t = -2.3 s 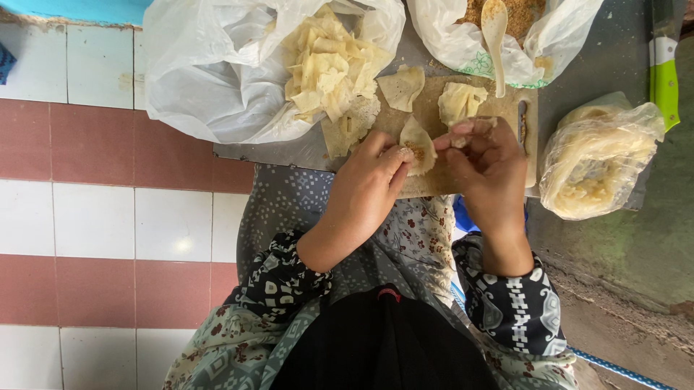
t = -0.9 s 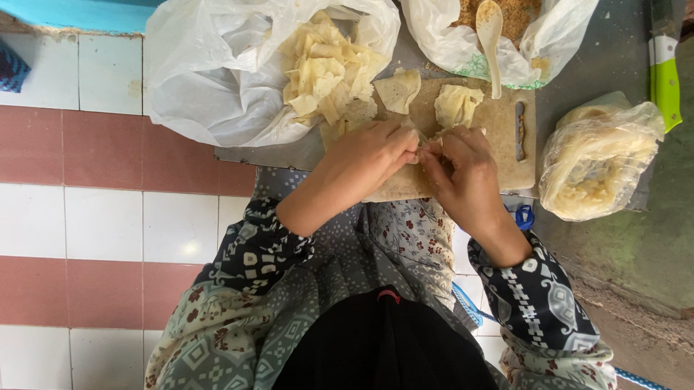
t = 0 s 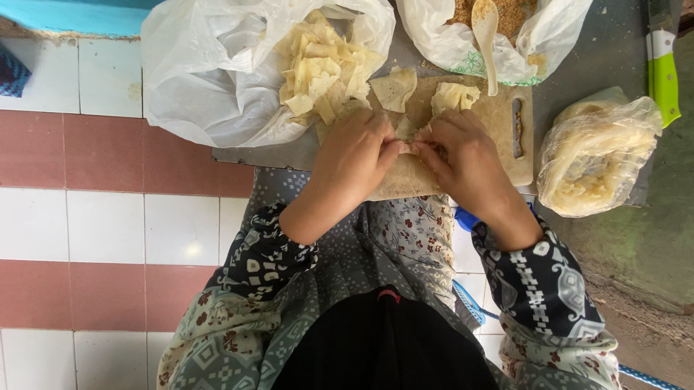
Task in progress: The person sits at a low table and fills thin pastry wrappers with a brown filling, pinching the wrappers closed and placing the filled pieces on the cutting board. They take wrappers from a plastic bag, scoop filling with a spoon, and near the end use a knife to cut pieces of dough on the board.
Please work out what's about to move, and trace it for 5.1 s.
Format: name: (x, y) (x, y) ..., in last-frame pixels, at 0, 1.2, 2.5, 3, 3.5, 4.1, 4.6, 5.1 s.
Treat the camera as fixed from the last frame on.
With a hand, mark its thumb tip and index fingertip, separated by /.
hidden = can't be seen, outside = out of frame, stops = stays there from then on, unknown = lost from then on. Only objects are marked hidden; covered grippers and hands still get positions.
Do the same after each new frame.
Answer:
filled pastry wrapper: (407, 136) (403, 131) (402, 121) hidden hidden hidden hidden hidden
thin pastry wrapper: (394, 89) (394, 89) (394, 89) (400, 77) (338, 97) (368, 153) (395, 187) (406, 196)
left hand: (397, 143)/(385, 140) (389, 156)/(386, 131) (383, 133)/(391, 106) (381, 89)/(385, 72) (323, 82)/(334, 70) (348, 154)/(357, 122) (381, 181)/(380, 176) (401, 189)/(402, 186)
right hand: (415, 148)/(421, 140) (415, 152)/(415, 126) (414, 136)/(421, 90) (422, 111)/(446, 50) outside (383, 136)/(385, 87) (403, 171)/(399, 153) (433, 188)/(425, 185)

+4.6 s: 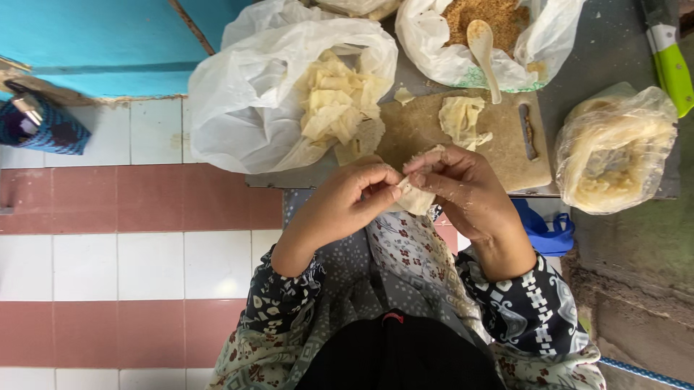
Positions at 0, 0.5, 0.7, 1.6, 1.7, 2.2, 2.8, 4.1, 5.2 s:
thin pastry wrapper: (413, 196) (425, 204) (436, 215) (418, 142) (411, 144) hidden hidden (418, 148) (418, 148)
torn pastry wrapper: (361, 141) (361, 141) (361, 141) (361, 141) (361, 141) (368, 147) (411, 132) (393, 115) (389, 126)
left hand: (399, 192)/(399, 188) (419, 198)/(420, 196) (429, 208)/(431, 202) (318, 54)/(304, 36) (346, 96)/(340, 82) (320, 94)/(327, 70) (392, 120)/(400, 120) (380, 121)/(394, 117) (370, 125)/(373, 116)
right hand: (420, 181)/(414, 164) (451, 195)/(443, 193) (466, 201)/(462, 196) (420, 180)/(398, 144) (415, 178)/(399, 151) (387, 139)/(381, 121) (432, 108)/(423, 120) (423, 119)/(419, 102) (429, 132)/(422, 122)

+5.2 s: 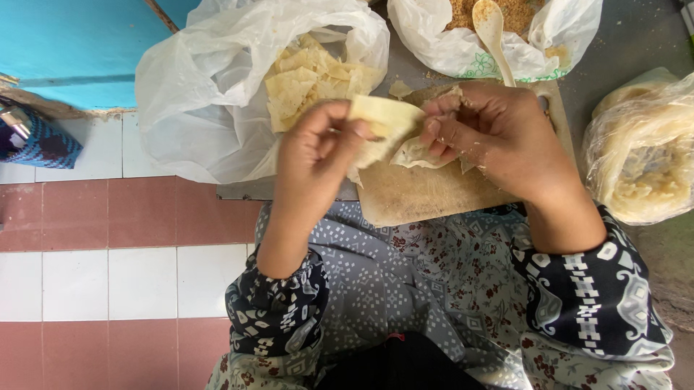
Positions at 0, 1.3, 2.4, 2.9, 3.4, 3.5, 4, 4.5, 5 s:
crumpled bunch of pastry wrappers: hidden (313, 57) (348, 71) (367, 84) (427, 106) (433, 102) (539, 63) (558, 89) (558, 78)
folded pastry wrapper: hidden hidden hidden hidden hidden (395, 158) (407, 132) (394, 132) (303, 73)
white plastic bag of wrappers: (258, 89) (245, 70) (257, 76) (262, 93) stops
left hand: (360, 124)/(364, 115) (257, 92)/(264, 78) (257, 100)/(258, 96) (349, 114)/(337, 77) (409, 134)/(394, 73) (408, 133)/(401, 87) (404, 162)/(386, 147) (361, 121)/(364, 109) (308, 90)/(285, 57)
right hand: (431, 131)/(421, 120) (321, 29)/(324, 11) (343, 20)/(340, 21) (388, 50)/(384, 54) (466, 77)/(451, 68) (450, 94)/(441, 69) (548, 57)/(550, 45) (559, 80)/(545, 69) (424, 148)/(427, 143)

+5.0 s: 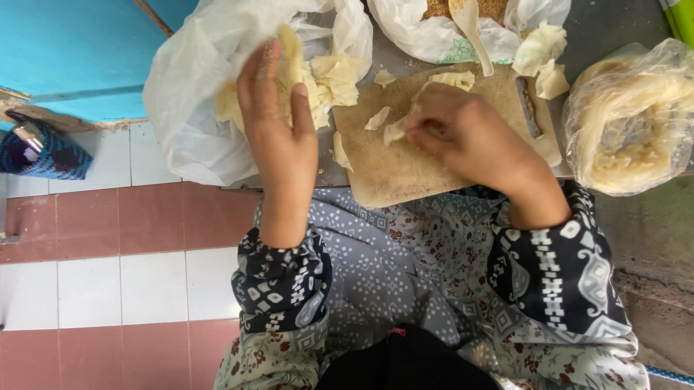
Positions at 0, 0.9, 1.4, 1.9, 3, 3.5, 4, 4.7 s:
thin pastry wrapper: (398, 129) (425, 128) (394, 141) (398, 158) (453, 128) (436, 161) (438, 146) (396, 140)
small pastry wrapper scrap: (340, 152) (342, 151) (343, 150) (369, 134) (416, 147) (406, 153) (405, 145) hidden
left hand: (295, 79)/(272, 48) (378, 111)/(372, 89) (342, 143)/(332, 138) (361, 136)/(366, 131) (404, 153)/(393, 145) (401, 149)/(394, 118) (392, 140)/(383, 96) (380, 145)/(374, 140)
right hand: (413, 133)/(416, 128) (448, 111)/(445, 101) (400, 173)/(403, 149) (402, 152)/(402, 143) (470, 132)/(463, 122) (441, 150)/(435, 139) (453, 131)/(451, 125) (414, 147)/(414, 137)

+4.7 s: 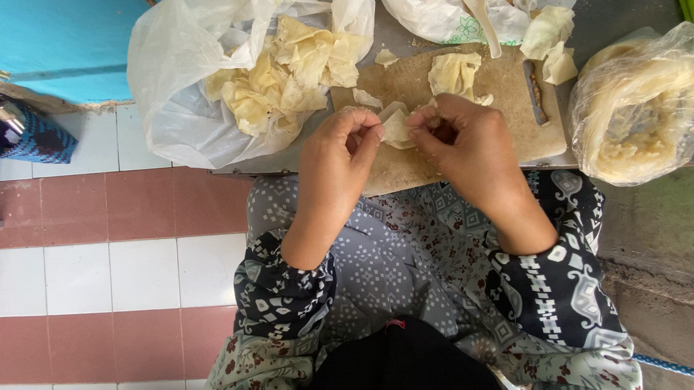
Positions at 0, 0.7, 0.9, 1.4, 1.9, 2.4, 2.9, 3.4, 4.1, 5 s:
thin pastry wrapper: (397, 126) (405, 132) (416, 140) (411, 154) (407, 150) (411, 143) (400, 140) (419, 139) stops
cream plastic spoon: (484, 19) (484, 19) (484, 19) (484, 19) (484, 19) (484, 19) (484, 19) outside outside outside
left hand: (381, 130)/(374, 125) (401, 159)/(392, 146) (407, 172)/(399, 151) (423, 210)/(407, 163) (417, 209)/(407, 159) (413, 202)/(409, 151) (415, 217)/(412, 147) (405, 167)/(399, 128) (398, 146)/(384, 138) (393, 143)/(382, 141)
right hand: (415, 133)/(416, 123) (418, 161)/(420, 144) (497, 100)/(503, 87) (639, 156)/(611, 135) (629, 161)/(596, 143) (481, 161)/(450, 135) (457, 150)/(420, 114) (471, 47)/(506, 14) (477, 35)/(496, 29) outside

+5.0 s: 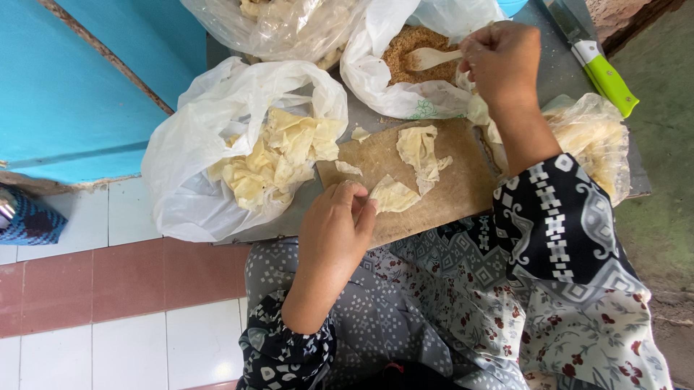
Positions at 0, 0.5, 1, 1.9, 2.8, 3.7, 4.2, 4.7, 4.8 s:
cream plastic spoon: (437, 57) (446, 127) (413, 192) (432, 87) (441, 106) stops
left hand: (372, 200)/(362, 199) (376, 203)/(366, 204) (369, 204)/(360, 181) (380, 200)/(373, 186) (383, 207)/(379, 195) (383, 209)/(382, 193) (383, 212)/(378, 200) (385, 206)/(379, 199) (385, 201)/(378, 197)
right hand: (464, 40)/(463, 50) (497, 116)/(490, 118) (454, 189)/(452, 185) (472, 109)/(444, 71) (432, 208)/(422, 196) (413, 216)/(396, 196) (400, 203)/(400, 194) stops

